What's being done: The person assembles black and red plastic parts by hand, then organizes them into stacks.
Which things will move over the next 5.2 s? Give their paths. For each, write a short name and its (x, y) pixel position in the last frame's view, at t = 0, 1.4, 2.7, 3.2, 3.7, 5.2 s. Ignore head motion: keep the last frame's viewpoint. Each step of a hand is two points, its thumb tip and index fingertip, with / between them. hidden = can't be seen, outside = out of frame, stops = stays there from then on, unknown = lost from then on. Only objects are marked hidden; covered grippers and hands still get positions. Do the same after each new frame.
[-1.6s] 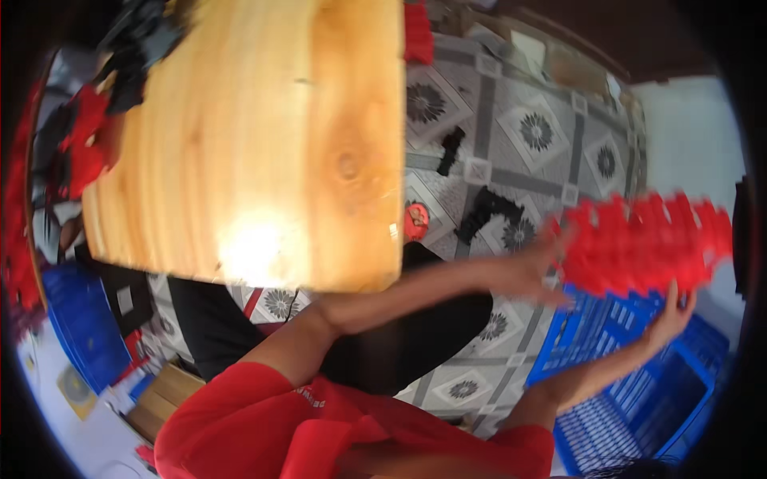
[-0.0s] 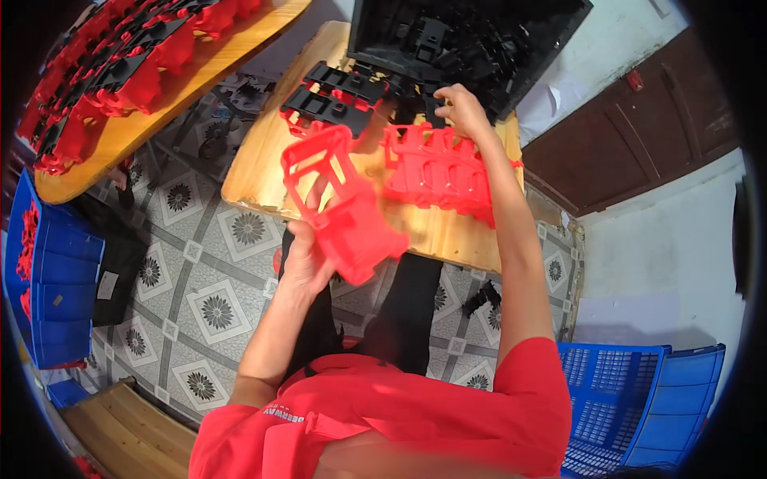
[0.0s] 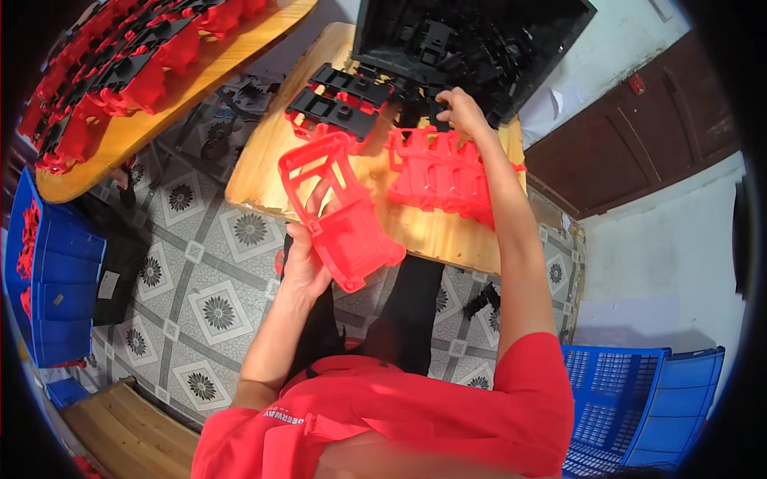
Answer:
red plastic shell: (339, 212) (309, 229) (298, 160) stops
black plastic base plate: (436, 113) (336, 239) (305, 137) stops
red plastic shell: hidden hidden (539, 190) (412, 195) (386, 183) (356, 203)
left hand: (296, 222)/(334, 177) (333, 234)/(291, 194) (493, 222)/(491, 171) (375, 189)/(393, 172) (356, 185)/(349, 156) (382, 219)/(329, 171)
right hand: (449, 110)/(447, 99) (347, 222)/(345, 192) (525, 228)/(531, 219) (441, 51)/(440, 41) (467, 68)/(470, 56) (397, 245)/(405, 229)

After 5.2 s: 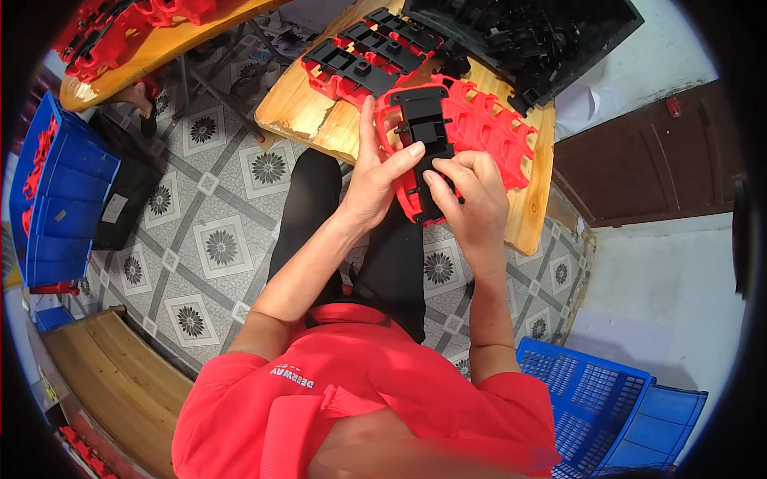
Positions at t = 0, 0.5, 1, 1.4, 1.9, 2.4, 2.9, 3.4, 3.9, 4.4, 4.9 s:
red plastic shell: (339, 89) (339, 89) (339, 89) (339, 89) (339, 90) (341, 94) (343, 99) (198, 125) (80, 417) (85, 440) hidden
black plastic base plate: (351, 68) (351, 68) (351, 68) (351, 68) (345, 70) (346, 71) (340, 73) (200, 111) (69, 426) hidden hidden
red plastic shell: (393, 132) (348, 160) (295, 127) (263, 127) (292, 116) (293, 120) (279, 108) (185, 179) (105, 449) (102, 457) hidden
black plastic base plate: (427, 144) (376, 162) (268, 136) (284, 118) (310, 97) (306, 102) (296, 96) (160, 154) (93, 459) hidden hidden
assembled red and black plastic unit: (381, 48) (381, 48) (381, 48) (381, 48) (377, 49) (378, 50) (375, 57) (221, 85) hidden (71, 427) hidden
left hand: (417, 148)/(370, 100) (371, 163)/(333, 118) (241, 112)/(251, 98) (273, 111)/(253, 99) (337, 117)/(278, 95) (321, 113)/(264, 103) (311, 107)/(270, 93) (175, 190)/(119, 183) (92, 455)/(97, 466) unknown
right hand: (427, 178)/(439, 161) (380, 162)/(398, 122) (291, 157)/(306, 109) (389, 42)/(395, 35) (409, 29)/(413, 33) (410, 82)/(414, 49) (384, 75)/(404, 57) (261, 106)/(280, 66) (60, 406)/(43, 376) unknown

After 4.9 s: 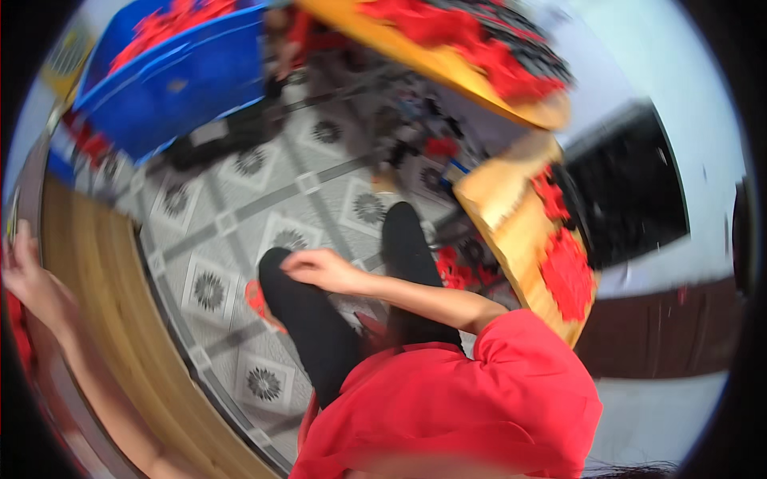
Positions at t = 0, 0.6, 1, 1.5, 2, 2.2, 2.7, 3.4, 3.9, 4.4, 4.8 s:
assembled red and black plastic unit: (552, 192) (549, 193) (520, 170) (493, 75) (468, 67) (468, 62) hidden hidden hidden hidden hidden
row of assembled red and black plastic units: hidden (573, 106) (573, 106) (532, 77) (545, 89) (557, 75) hidden hidden hidden hidden hidden
row of assembled red and black plastic units: hidden (629, 141) (629, 141) (629, 141) (629, 141) (629, 141) (629, 141) (629, 141) (629, 141) (629, 141) (571, 84)
left hand: (47, 204)/(29, 197) (557, 204)/(521, 185) (548, 194)/(497, 148) (509, 58)/(441, 48) (511, 87)/(451, 54) (510, 89)/(442, 43) unknown
right hand: (288, 278)/(281, 272) (559, 214)/(572, 188) (542, 217)/(561, 166) (544, 71)/(534, 80) (547, 80)/(539, 81) (558, 81)/(554, 79) unknown

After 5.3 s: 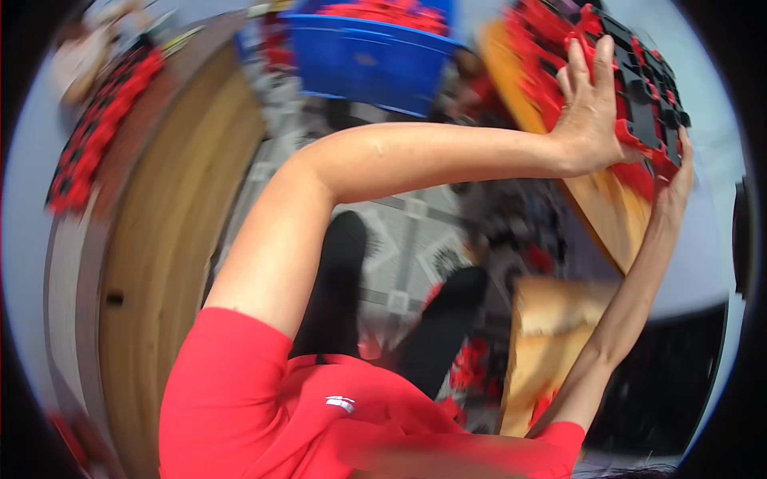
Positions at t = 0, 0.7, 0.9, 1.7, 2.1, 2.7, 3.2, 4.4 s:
row of assembled red and black plastic units: (638, 96) (124, 103) (126, 94) hidden hidden (114, 111) hidden hidden
row of assembled red and black plastic units: hidden hidden hidden (588, 117) (574, 111) outside (66, 189) (71, 225)
left hand: (629, 162)/(586, 33) (148, 109)/(102, 128) (150, 98)/(102, 126) (567, 92)/(511, 53) (564, 94)/(537, 74) outside/(219, 9) (64, 213)/(59, 220) (69, 239)/(60, 254)
right hand: (674, 121)/(663, 111) (156, 61)/(169, 59) (174, 37)/(192, 43) (634, 139)/(636, 144) (606, 120)/(606, 127) outside (91, 136)/(108, 119) (86, 184)/(77, 186)

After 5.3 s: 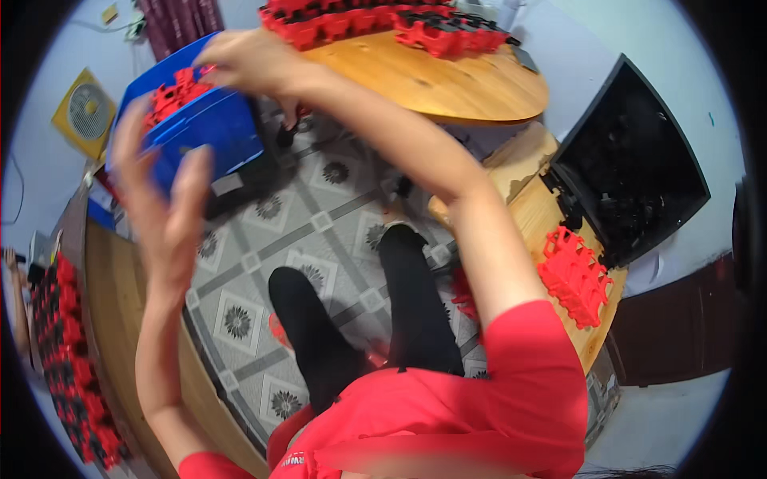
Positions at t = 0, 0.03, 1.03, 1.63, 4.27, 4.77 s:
row of assembled red and black plastic units: (441, 34) (441, 34) (462, 34) hidden hidden hidden
assembled red and black plastic unit: (494, 34) (494, 34) (494, 34) hidden outside outside
left hand: (197, 152)/(149, 102) (257, 125)/(215, 72) (463, 54)/(408, 16) unknown
right hand: (205, 82)/(193, 67) (260, 52)/(254, 34) (482, 30)/(483, 33) (90, 72)/(91, 73) outside outside/(115, 478)

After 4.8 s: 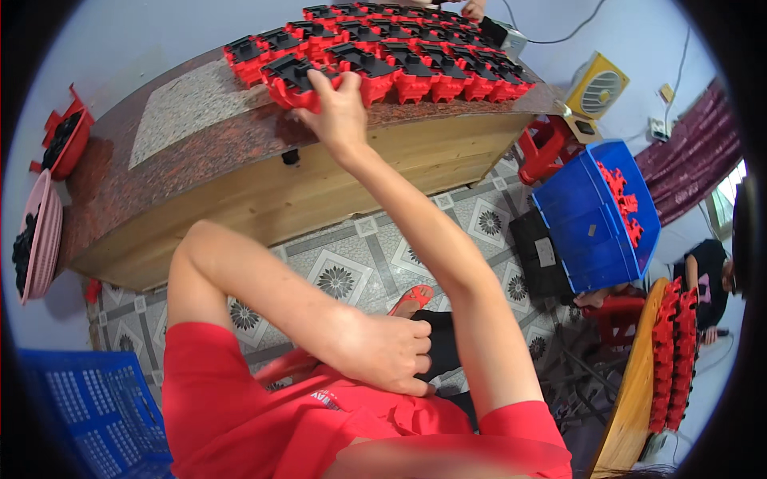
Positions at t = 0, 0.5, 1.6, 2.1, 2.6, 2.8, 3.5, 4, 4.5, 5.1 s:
left hand: (399, 378)/(428, 382) (433, 408)/(448, 441) outside outside outside outside outside outside outside (646, 466)/(659, 439)
right hand: (305, 116)/(318, 73) (496, 252)/(513, 252) outside outside outside outside outside outside outside outside

